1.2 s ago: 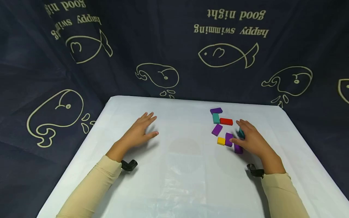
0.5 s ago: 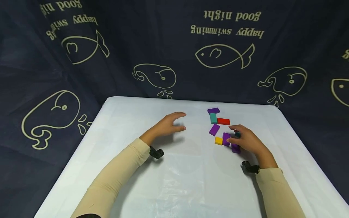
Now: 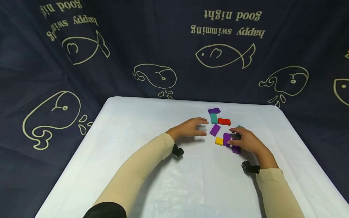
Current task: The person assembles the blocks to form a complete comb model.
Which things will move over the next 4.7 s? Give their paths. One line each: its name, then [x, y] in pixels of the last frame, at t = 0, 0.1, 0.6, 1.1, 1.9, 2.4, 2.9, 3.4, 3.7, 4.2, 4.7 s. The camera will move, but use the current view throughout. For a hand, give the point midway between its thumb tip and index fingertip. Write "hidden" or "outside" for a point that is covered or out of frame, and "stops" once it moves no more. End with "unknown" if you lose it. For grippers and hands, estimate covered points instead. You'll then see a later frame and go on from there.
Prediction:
purple rectangular block: [215, 130] [215, 130] [215, 131] [215, 130] [207, 127] [185, 120] [184, 118] stops
purple rectangular block: [227, 139] [227, 139] [227, 139] [227, 139] [227, 139] [227, 139] [227, 139] [218, 133] [204, 129] [189, 128] [186, 128]
left hand: [208, 129] [211, 130] [219, 131] [217, 132] [208, 129] [187, 121] [185, 118] stops
right hand: [229, 137] [229, 137] [228, 139] [228, 140] [228, 140] [228, 140] [228, 140] [219, 132] [205, 129] [190, 128] [188, 128]

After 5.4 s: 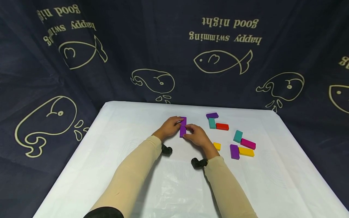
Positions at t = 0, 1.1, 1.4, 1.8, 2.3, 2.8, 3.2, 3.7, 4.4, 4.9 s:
left hand: [182, 121] [182, 127] [184, 131] stops
right hand: [185, 132] [185, 132] [186, 132] [188, 130] [200, 130] [221, 135] [229, 139] [236, 144] [236, 150] [236, 151]

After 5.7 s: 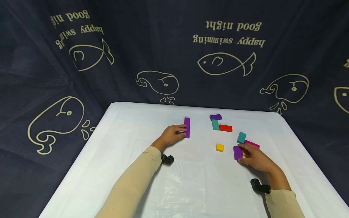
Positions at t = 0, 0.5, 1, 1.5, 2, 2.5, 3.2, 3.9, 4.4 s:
purple rectangular block: [238, 153] [238, 152] [237, 148] [224, 141] [209, 138] [195, 139] [188, 144] stops
right hand: [239, 154] [239, 154] [237, 149] [225, 141] [209, 138] [196, 138] [189, 144] stops

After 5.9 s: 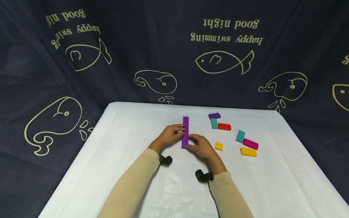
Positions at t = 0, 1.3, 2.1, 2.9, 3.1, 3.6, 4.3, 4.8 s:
small yellow square block: [219, 146] hidden [219, 146] [217, 149] [216, 149] [215, 150] [198, 150] [187, 152]
left hand: [185, 132] [185, 141] stops
right hand: [188, 142] [209, 138] [220, 145] [219, 150] [217, 151] [218, 151] [200, 152] [190, 154]

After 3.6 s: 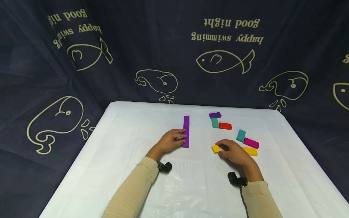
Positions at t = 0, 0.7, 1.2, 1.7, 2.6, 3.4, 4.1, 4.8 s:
small yellow square block: [216, 149] [198, 149] [188, 152] stops
left hand: [186, 140] [186, 140] [186, 140] [186, 140] [186, 140] [186, 140] [185, 143] [187, 148]
right hand: [218, 150] [200, 151] [190, 153] [189, 152] [188, 151] [188, 151] [191, 149] [193, 149]

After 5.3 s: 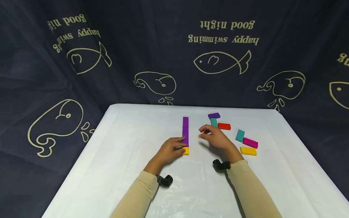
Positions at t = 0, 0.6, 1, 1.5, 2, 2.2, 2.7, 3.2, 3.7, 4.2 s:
teal rectangular block: [214, 122] [214, 122] [214, 122] [214, 123] [213, 123] [213, 121] [210, 124] [203, 134] [197, 144] [191, 156]
right hand: [200, 134] [214, 120] [215, 120] [214, 122] [215, 122] [215, 121] [211, 124] [202, 134] [196, 146] [191, 157]

